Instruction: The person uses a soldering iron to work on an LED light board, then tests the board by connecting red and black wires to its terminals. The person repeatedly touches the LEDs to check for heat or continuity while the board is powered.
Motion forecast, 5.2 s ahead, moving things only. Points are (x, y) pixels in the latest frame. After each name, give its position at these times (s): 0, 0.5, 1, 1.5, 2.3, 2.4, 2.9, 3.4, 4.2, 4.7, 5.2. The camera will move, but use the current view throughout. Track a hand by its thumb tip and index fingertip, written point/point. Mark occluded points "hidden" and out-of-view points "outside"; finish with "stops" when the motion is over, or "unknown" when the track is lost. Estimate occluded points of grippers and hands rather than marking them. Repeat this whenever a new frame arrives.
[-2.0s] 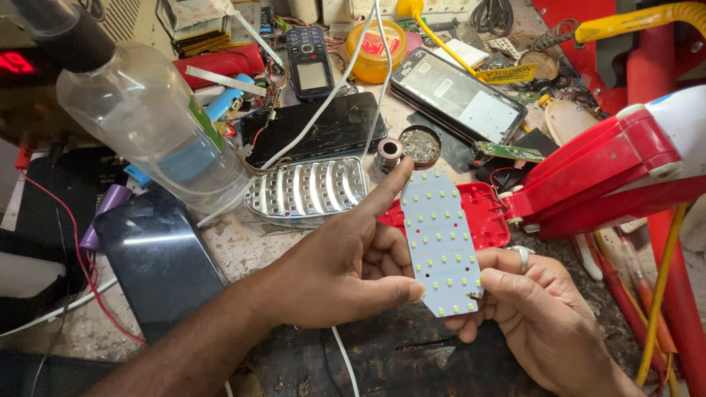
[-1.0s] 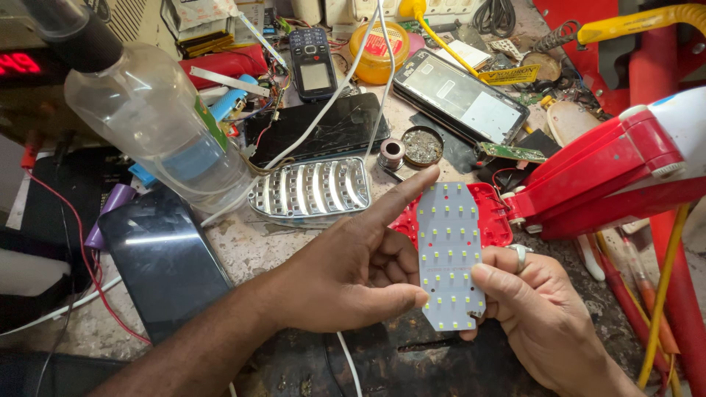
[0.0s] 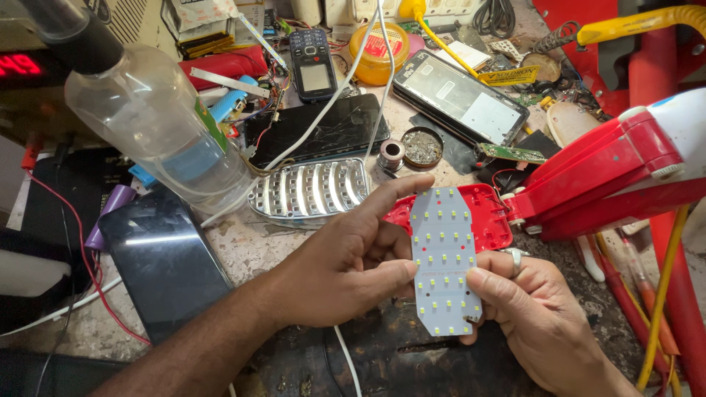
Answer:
white LED board: (445, 261) (445, 260) (449, 268) (449, 275) (448, 280) (450, 286) (453, 292) (450, 291) (448, 309) (448, 321) (412, 328)
left hand: (409, 272)/(429, 181) (416, 278)/(430, 179) (416, 287)/(439, 189) (418, 292)/(445, 196) (417, 296)/(442, 199) (419, 298)/(446, 202) (420, 304)/(452, 208) (428, 291)/(450, 204) (426, 305)/(453, 229) (427, 317)/(447, 281) (407, 299)/(438, 284)
right hand: (481, 275)/(450, 283) (485, 273)/(452, 282) (495, 269)/(459, 274) (491, 269)/(462, 277) (493, 267)/(461, 274) (495, 265)/(461, 272) (493, 265)/(471, 281) (489, 266)/(461, 281) (494, 263)/(463, 275) (499, 257)/(470, 278) (519, 261)/(508, 246)

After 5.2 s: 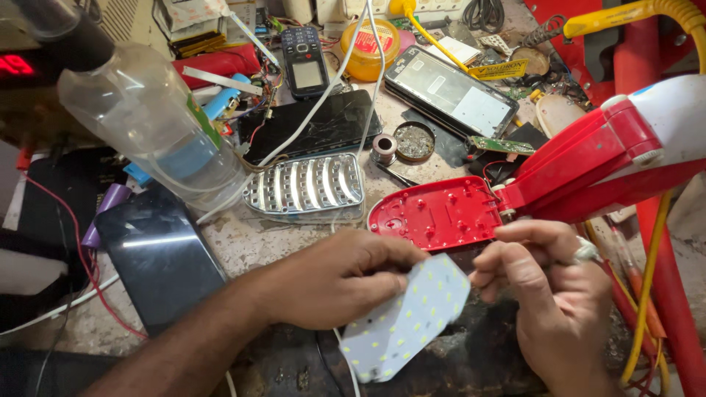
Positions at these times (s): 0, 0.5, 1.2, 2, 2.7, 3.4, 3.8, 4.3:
white LED board: (406, 318) (408, 332) (410, 321) (430, 319) (435, 336) stops
green-handled screwdriver: hidden hidden (531, 282) (582, 320) (547, 306) (450, 285) (438, 283) (425, 281)
metal screwdriver shaft: hidden hidden (493, 250) (527, 263) (462, 317) hidden hidden (556, 277)
left hand: (401, 290)/(431, 275) (411, 311)/(421, 289) (404, 302)/(418, 268) (423, 290)/(447, 262) (500, 355)/(488, 263) (453, 306)/(441, 278) (454, 298)/(420, 272) (457, 305)/(455, 282)
right hand: (509, 251)/(499, 237) (443, 242)/(445, 231) (534, 292)/(549, 260) (556, 314)/(563, 296) (530, 311)/(511, 283) (475, 296)/(467, 267) (533, 321)/(528, 288) (543, 293)/(535, 276)

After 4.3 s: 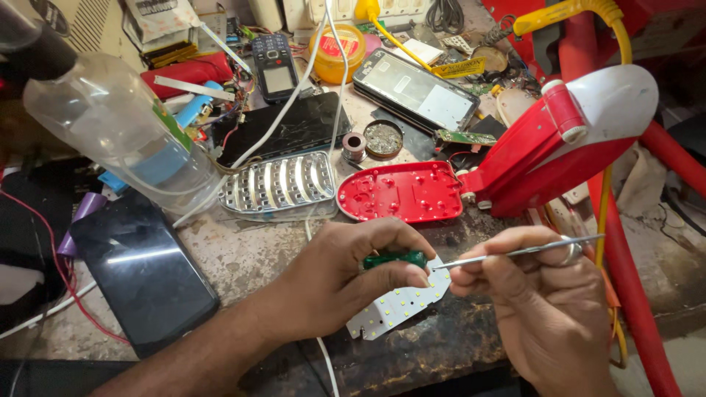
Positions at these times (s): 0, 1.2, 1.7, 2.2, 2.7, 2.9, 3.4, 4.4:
white LED board: (399, 302) (399, 302) (399, 302) (399, 302) (399, 302) (399, 302) (400, 296) (378, 280)
green-handled screwdriver: (395, 261) (403, 273) (403, 277) (420, 247) (464, 247) (515, 274) (587, 346) (556, 330)
metal screwdriver shaft: (518, 251) (488, 260) (479, 264) (440, 239) (405, 218) (441, 241) (501, 274) (467, 270)
left hand: (424, 280)/(424, 261) (431, 292)/(427, 265) (436, 299)/(429, 265) (430, 258)/(425, 238) (389, 218)/(393, 197) (410, 242)/(419, 210) (367, 371)/(413, 282) (345, 355)/(368, 295)
right hand: (508, 267)/(500, 252) (499, 252)/(498, 248) (476, 264)/(476, 259) (466, 245)/(469, 219) (493, 265)/(488, 245) (516, 298)/(508, 258) (515, 293)/(520, 282) (475, 287)/(468, 273)

